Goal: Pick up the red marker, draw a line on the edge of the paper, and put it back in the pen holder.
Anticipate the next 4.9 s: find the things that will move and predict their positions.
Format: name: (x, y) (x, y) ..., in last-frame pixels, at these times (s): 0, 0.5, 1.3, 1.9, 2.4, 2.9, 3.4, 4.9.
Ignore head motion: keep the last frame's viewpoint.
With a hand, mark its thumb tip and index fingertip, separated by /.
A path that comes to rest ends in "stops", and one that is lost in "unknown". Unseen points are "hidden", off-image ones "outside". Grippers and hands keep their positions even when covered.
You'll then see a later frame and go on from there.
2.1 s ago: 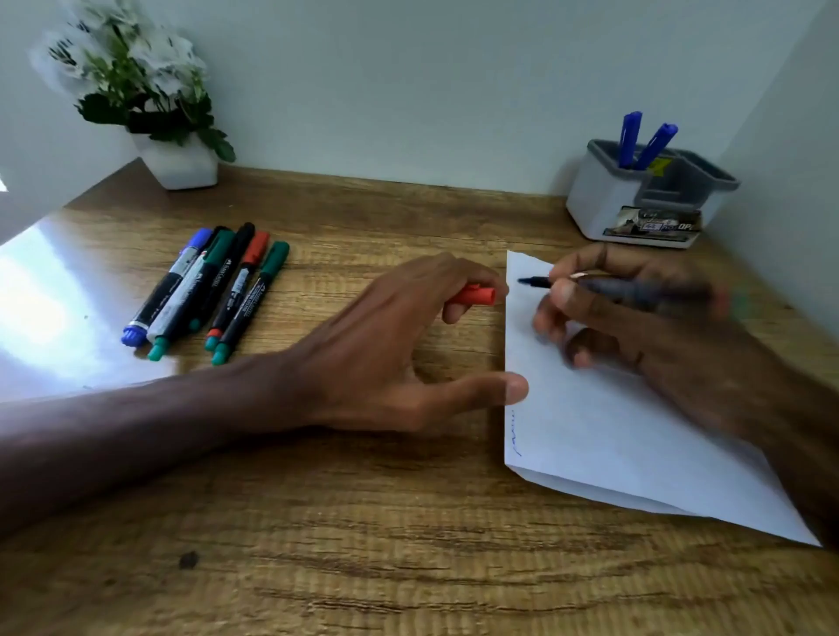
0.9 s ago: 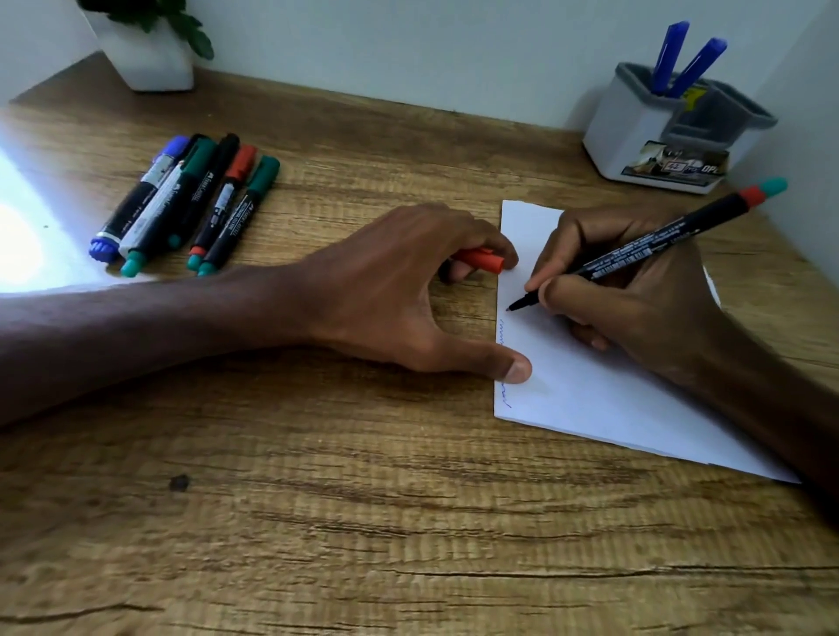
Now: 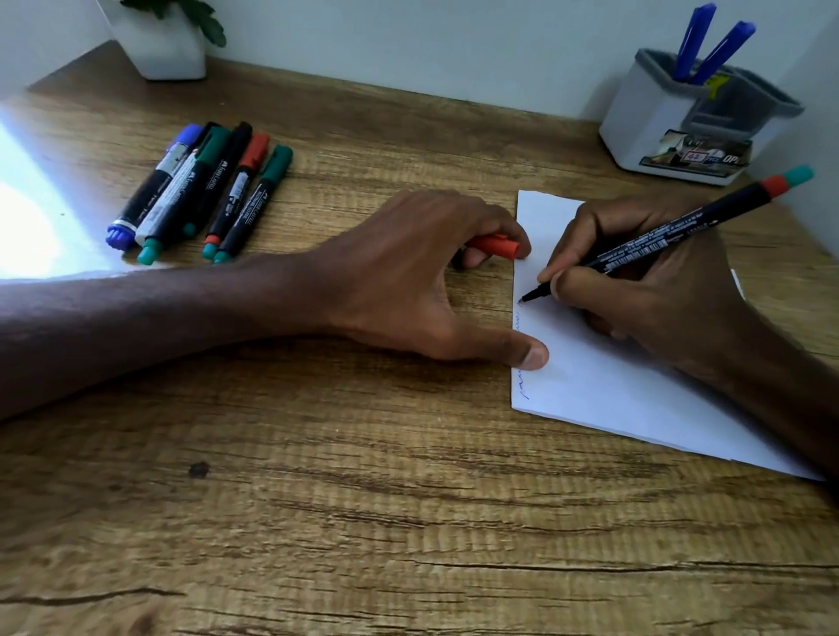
black marker with red cap: (666, 235) (665, 229) (665, 226) (660, 221) (691, 201) (705, 177) (651, 183) (694, 120)
left hand: (548, 349)/(535, 249) (551, 351)/(533, 252) (553, 353)/(538, 253) (555, 357)/(539, 255) (473, 182)/(501, 208) (486, 195)/(516, 195) (503, 201)/(525, 192) (621, 117)/(609, 112)
right hand: (545, 278)/(546, 287) (546, 262)/(550, 276) (550, 257)/(556, 272) (553, 251)/(553, 263) (590, 204)/(588, 200) (652, 180)/(620, 174) (618, 188)/(603, 179) (687, 131)/(711, 65)

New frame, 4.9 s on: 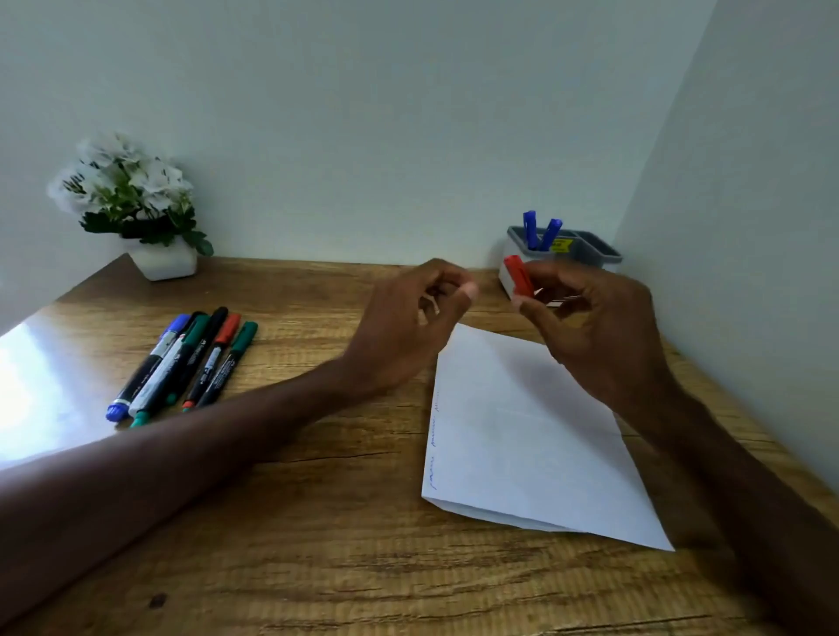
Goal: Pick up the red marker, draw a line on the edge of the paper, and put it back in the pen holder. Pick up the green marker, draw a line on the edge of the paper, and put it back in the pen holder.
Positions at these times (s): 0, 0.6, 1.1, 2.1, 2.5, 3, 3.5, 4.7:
black marker with red cap: (523, 286) (549, 174) (546, 195) (539, 222) stops
black marker with green cap: (228, 365) (228, 365) (228, 365) (228, 365) (228, 365) (223, 352) (343, 342) (381, 345)
black marker with orange cap: (212, 359) (212, 359) (212, 359) (212, 359) (212, 359) (227, 326) (353, 326) (349, 341)
bunch of assorted markers: (166, 365) (166, 365) (166, 365) (166, 365) (166, 365) (190, 329) (287, 344) (294, 349)
left hand: (472, 291)/(468, 286) (467, 344)/(468, 322) (469, 342)/(469, 323) (459, 329)/(464, 317) (385, 305)/(382, 288) (265, 353)/(241, 313) (368, 351)/(357, 302) (381, 324)/(397, 329)
right hand: (511, 298)/(517, 259) (574, 142)/(578, 125) (565, 148)/(564, 148) (494, 254)/(486, 271) (416, 389)/(410, 385) (402, 373)/(394, 368) (425, 389)/(406, 379) (428, 311)/(405, 321)

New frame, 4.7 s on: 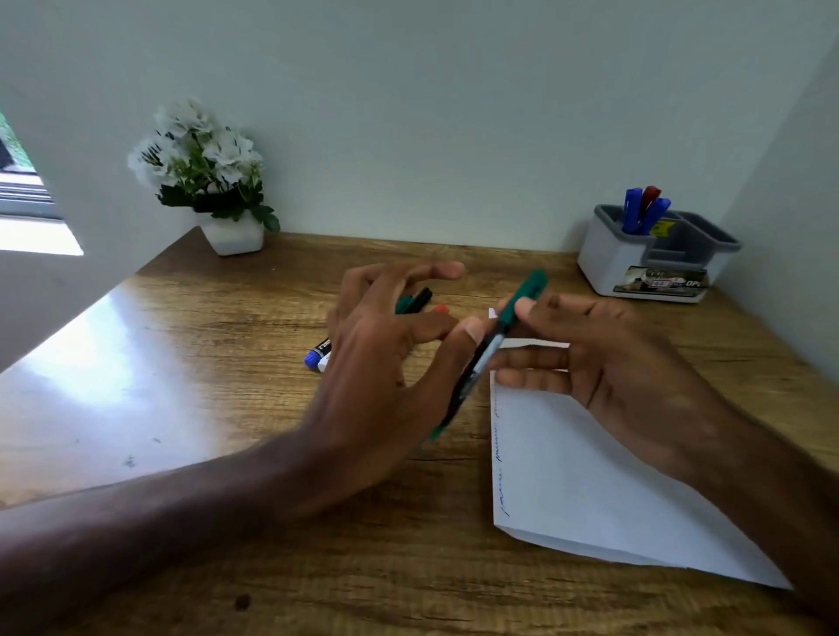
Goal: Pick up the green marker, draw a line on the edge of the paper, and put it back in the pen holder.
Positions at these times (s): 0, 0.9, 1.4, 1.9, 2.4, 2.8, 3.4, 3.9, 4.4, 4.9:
black marker with green cap: (488, 351) (522, 373) (600, 330) (598, 363) (554, 355) (546, 355) (536, 356) (534, 354) (541, 353) (545, 345)
left hand: (472, 320)/(485, 324) (455, 380)/(497, 315) (481, 367)/(478, 365) (515, 456)/(504, 357) (514, 457)/(502, 365) (518, 455)/(502, 364) (514, 453)/(500, 363) stops
right hand: (525, 307)/(493, 315) (471, 368)/(452, 349) (595, 317)/(548, 282) (542, 354)/(516, 365) (512, 385)/(509, 386) (509, 385)/(504, 390) (501, 377)/(495, 383) (497, 371)/(494, 377) (502, 365)/(500, 370) (507, 359)/(504, 362)

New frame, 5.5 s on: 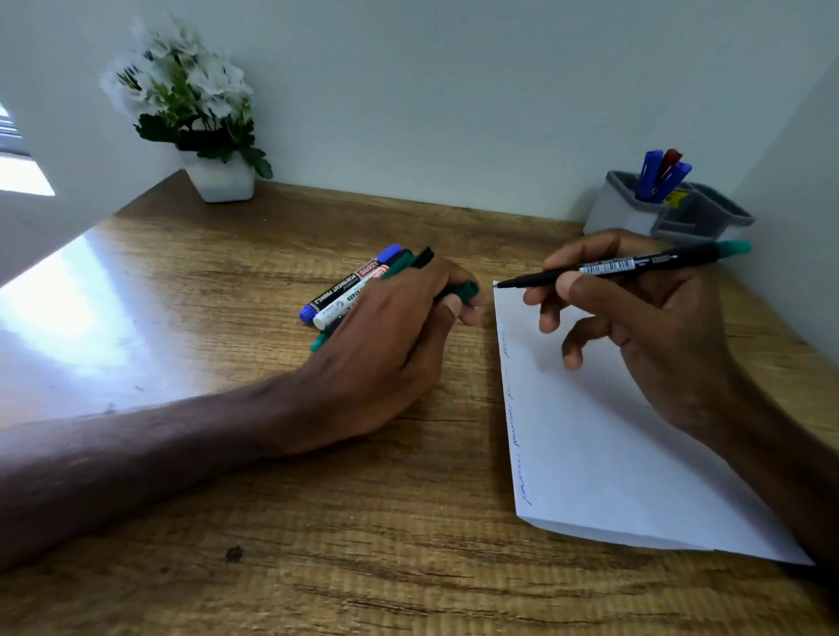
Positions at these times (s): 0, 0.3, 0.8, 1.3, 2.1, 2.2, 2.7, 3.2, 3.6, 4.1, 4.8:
black marker with green cap: (623, 266) (615, 268) (577, 281) (556, 292) (509, 295) (523, 293) (673, 226) (708, 47) (640, 134) (640, 151) (641, 178)
black marker with orange cap: (418, 297) (418, 297) (418, 297) (418, 297) (418, 297) (418, 297) (418, 297) (418, 297) (418, 297) (418, 297) (441, 279)
left hand: (450, 297)/(471, 302) (455, 297)/(478, 302) (472, 302)/(494, 283) (474, 305)/(494, 296) (497, 295)/(491, 270) (522, 287)/(515, 265) (556, 295)/(563, 287) (547, 290)/(550, 287) (548, 290)/(549, 286) (547, 289)/(546, 287) (519, 288)/(519, 276)
right hand: (567, 283)/(549, 268) (555, 282)/(536, 264) (527, 302)/(513, 276) (537, 298)/(523, 286) (550, 313)/(546, 281) (543, 307)/(536, 261) (675, 219)/(733, 135) outside (650, 91)/(646, 77) (684, 96)/(666, 101) (537, 283)/(521, 299)

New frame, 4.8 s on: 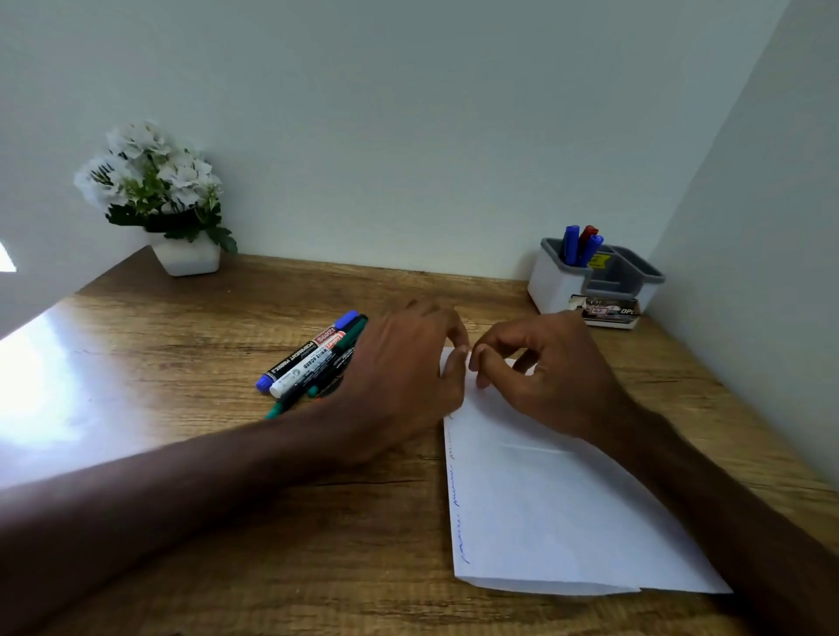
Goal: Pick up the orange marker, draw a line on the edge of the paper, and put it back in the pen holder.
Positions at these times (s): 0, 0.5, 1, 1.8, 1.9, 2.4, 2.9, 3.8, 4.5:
black marker with orange cap: (385, 351) (403, 337) (419, 343) (537, 337) (538, 338) (531, 350) (568, 298) (521, 379) (508, 366)
left hand: (464, 350)/(464, 340) (404, 335)/(391, 326) (453, 295)/(439, 316) (488, 327)/(485, 316) (490, 329)/(489, 317) (467, 336)/(478, 337) (454, 344)/(447, 318) (452, 386)/(441, 347) (444, 382)/(429, 349)
right hand: (477, 347)/(466, 360) (469, 358)/(460, 370) (478, 330)/(466, 343) (486, 334)/(476, 309) (486, 335)/(474, 309) (484, 360)/(489, 327) (536, 315)/(514, 299) (471, 408)/(455, 396) (457, 393)/(459, 400)

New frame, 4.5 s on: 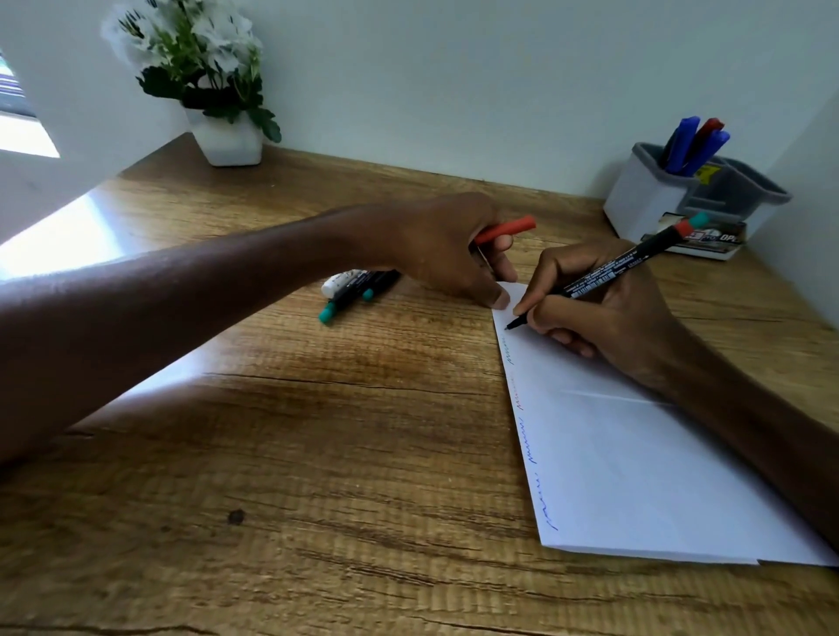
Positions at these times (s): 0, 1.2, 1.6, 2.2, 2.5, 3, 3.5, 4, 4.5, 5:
black marker with orange cap: (608, 271) (601, 271) (598, 269) (599, 266) (599, 262) (639, 242) (676, 218) (679, 221) (646, 223) (647, 226)
left hand: (507, 296)/(494, 258) (500, 290)/(492, 253) (495, 286)/(488, 252) (492, 284)/(486, 251) (491, 283)/(486, 253) (508, 192)/(497, 223) (511, 207)/(524, 218) (509, 208)/(524, 218) (548, 218)/(556, 229) (548, 229)/(558, 247)
right hand: (526, 307)/(527, 315) (519, 303)/(522, 312) (520, 298)/(521, 304) (521, 293)/(520, 298) (525, 288)/(520, 293) (580, 235)/(548, 229) (623, 211)/(613, 196) (621, 214)/(613, 201) (609, 221)/(601, 212) (608, 233)/(601, 221)

